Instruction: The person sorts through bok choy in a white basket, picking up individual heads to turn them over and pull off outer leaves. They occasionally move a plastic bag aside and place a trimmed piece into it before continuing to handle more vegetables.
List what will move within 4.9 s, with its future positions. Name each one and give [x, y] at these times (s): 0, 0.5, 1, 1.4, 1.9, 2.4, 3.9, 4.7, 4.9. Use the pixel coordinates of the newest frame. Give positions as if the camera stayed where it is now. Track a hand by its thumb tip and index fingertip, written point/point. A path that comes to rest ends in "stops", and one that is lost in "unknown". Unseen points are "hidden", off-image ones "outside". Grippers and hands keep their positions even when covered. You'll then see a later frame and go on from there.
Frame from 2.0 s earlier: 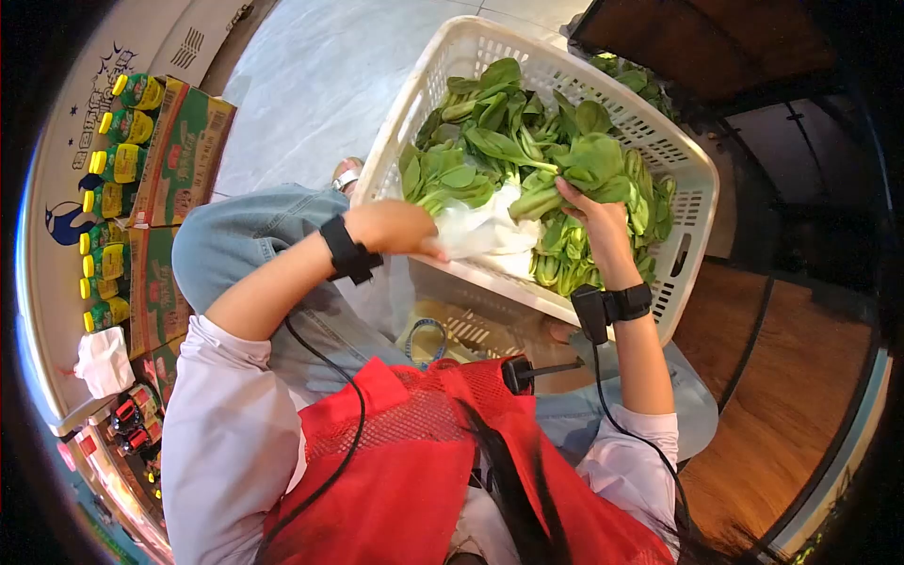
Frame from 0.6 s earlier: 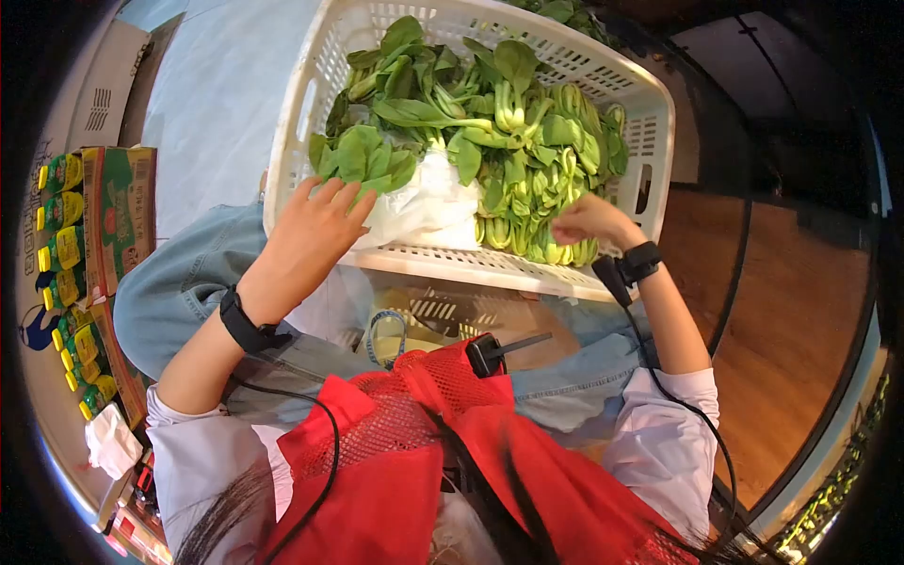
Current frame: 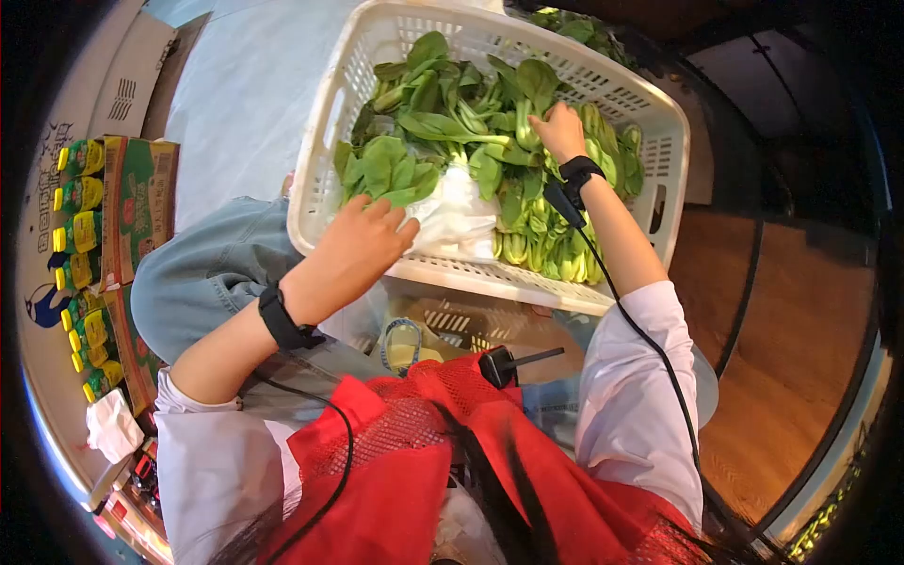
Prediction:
bok choy head: hidden [478, 109] [522, 81] [521, 118] [556, 191] [563, 213] [574, 236] [572, 280] [576, 271]
left hand: [387, 246]/[401, 229] [376, 253]/[390, 237] [421, 250]/[427, 236] [547, 200]/[535, 153] [549, 229]/[565, 196] [535, 245]/[557, 248] [502, 256]/[526, 278] [475, 282]/[524, 251] [470, 282]/[514, 249]
right hand: [539, 117]/[553, 116] [465, 120]/[476, 100] [557, 94]/[544, 91] [546, 185]/[544, 160] [599, 194]/[576, 179] [674, 169]/[645, 171] [713, 199]/[682, 197] [667, 213]/[635, 195] [678, 204]/[643, 185]

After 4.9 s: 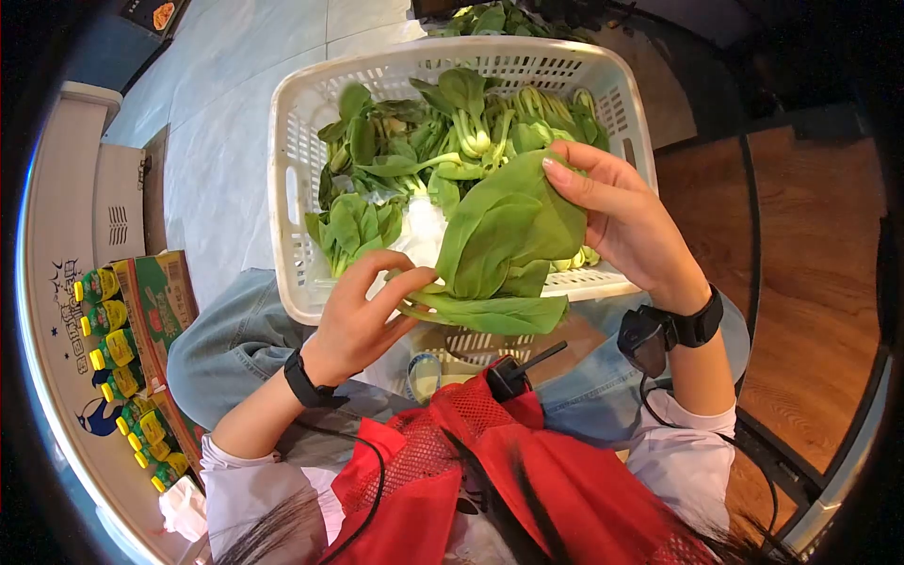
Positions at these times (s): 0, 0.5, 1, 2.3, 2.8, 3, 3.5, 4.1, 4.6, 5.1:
bok choy head: [487, 275] [436, 231] [403, 229] [445, 267] [437, 258] [408, 239] [403, 237] [415, 237] [434, 243] [431, 245]
left hand: [413, 312]/[429, 273] [413, 287]/[416, 267] [385, 252]/[419, 242] [416, 273]/[452, 292] [411, 269]/[441, 271] [417, 279]/[421, 255] [406, 257]/[409, 247] [409, 267]/[417, 250] [424, 277]/[425, 261] [416, 260]/[422, 262]
right hand: [560, 166]/[519, 162] [541, 156]/[495, 198] [470, 236]/[457, 214] [505, 245]/[501, 229] [507, 214]/[491, 219] [509, 210]/[513, 207] [458, 269]/[446, 245] [456, 268]/[456, 206] [448, 262]/[446, 221] outside

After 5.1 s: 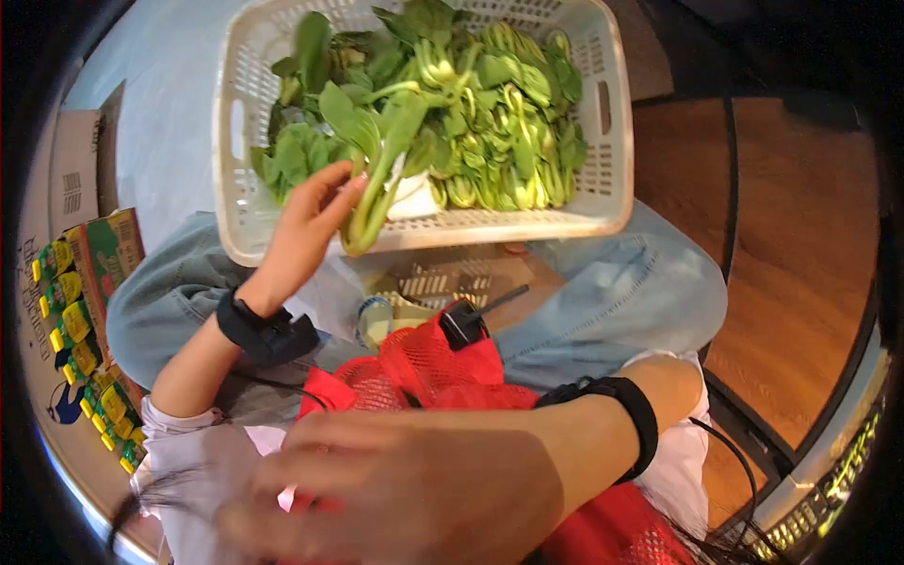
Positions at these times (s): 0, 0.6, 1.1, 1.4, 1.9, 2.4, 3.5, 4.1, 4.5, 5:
bok choy head: [379, 162] [379, 179] [388, 177] [393, 176] [388, 170] [387, 178] [410, 192] stops
left hand: [360, 178]/[368, 184] [365, 185]/[382, 190] [368, 192]/[381, 184] [373, 197]/[382, 185] [375, 197]/[383, 189] [374, 200]/[376, 195] [388, 209]/[393, 192] [391, 218]/[392, 204] stops

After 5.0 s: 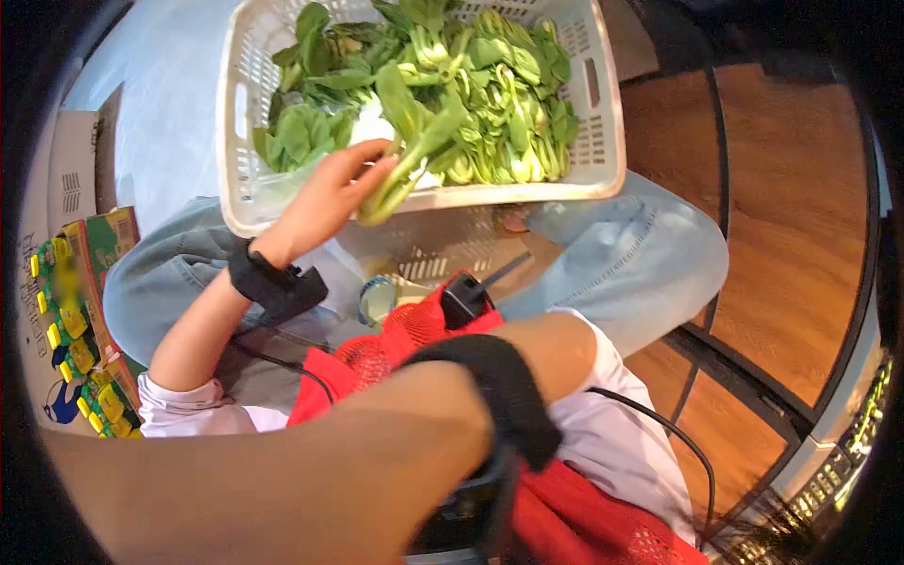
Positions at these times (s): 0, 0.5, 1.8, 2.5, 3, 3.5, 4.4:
bok choy head: [410, 145] [402, 125] [388, 83] [402, 107] [384, 103] [367, 77] [361, 94]
left hand: [393, 165]/[396, 161] [382, 146]/[382, 137] [368, 124]/[362, 111] [369, 118]/[385, 130] [349, 93]/[388, 116] [331, 84]/[388, 119] [329, 82]/[388, 117]

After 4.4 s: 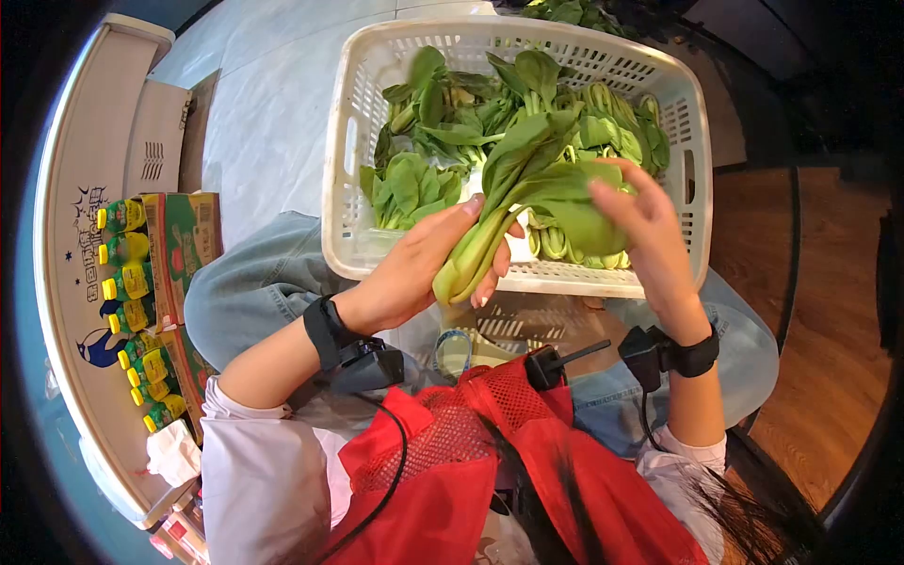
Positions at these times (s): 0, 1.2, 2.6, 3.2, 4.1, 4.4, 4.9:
bok choy head: [497, 205] [326, 111] hidden hidden hidden hidden hidden
large bok choy head: [418, 88] [418, 88] [418, 88] [407, 90] [581, 147] [591, 179] [520, 183]
thin white plastic bag: [388, 237] [388, 237] [436, 234] [467, 235] stops
left hand: [471, 192]/[518, 232] [339, 122]/[358, 111] [365, 243]/[371, 230] [379, 272]/[386, 246] [486, 185]/[492, 209] [486, 175]/[497, 191] [523, 187]/[522, 139]
right hand: [600, 186]/[583, 172] [486, 6]/[512, 3] [384, 229]/[390, 215] [401, 109]/[389, 106] [604, 100]/[586, 76] [617, 145]/[595, 121] [552, 191]/[552, 163]

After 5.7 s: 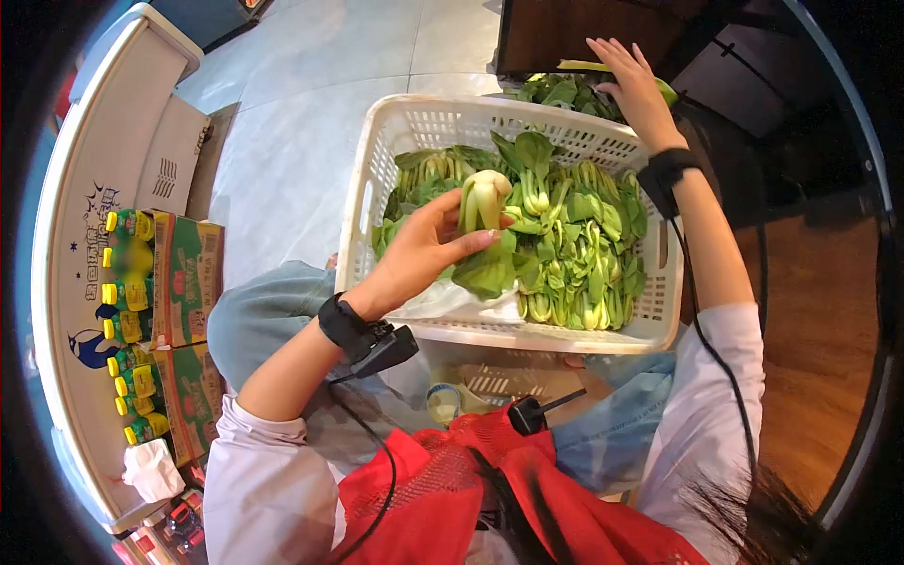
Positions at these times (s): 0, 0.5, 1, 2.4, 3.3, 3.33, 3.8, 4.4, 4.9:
large bok choy head: [484, 229] [470, 237] [523, 266] [408, 165] [410, 172] [408, 174] [374, 168] [417, 247] [442, 241]
translucent plastic bag of leaves: [572, 95] [572, 95] [572, 95] [575, 122] [646, 87] [649, 83] [742, 57] [861, 165] [774, 235]
left hand: [497, 235]/[500, 195] [495, 267]/[498, 212] [518, 286]/[523, 227] [396, 203]/[384, 173] [393, 192]/[362, 175] [389, 196]/[358, 176] [384, 219]/[375, 165] [422, 211]/[409, 178] [435, 218]/[428, 192]
right hand: [606, 74]/[593, 49] [565, 224]/[557, 212] [537, 280]/[545, 257] [597, 103]/[601, 96] [690, 55]/[686, 57] [695, 49]/[689, 50] unknown

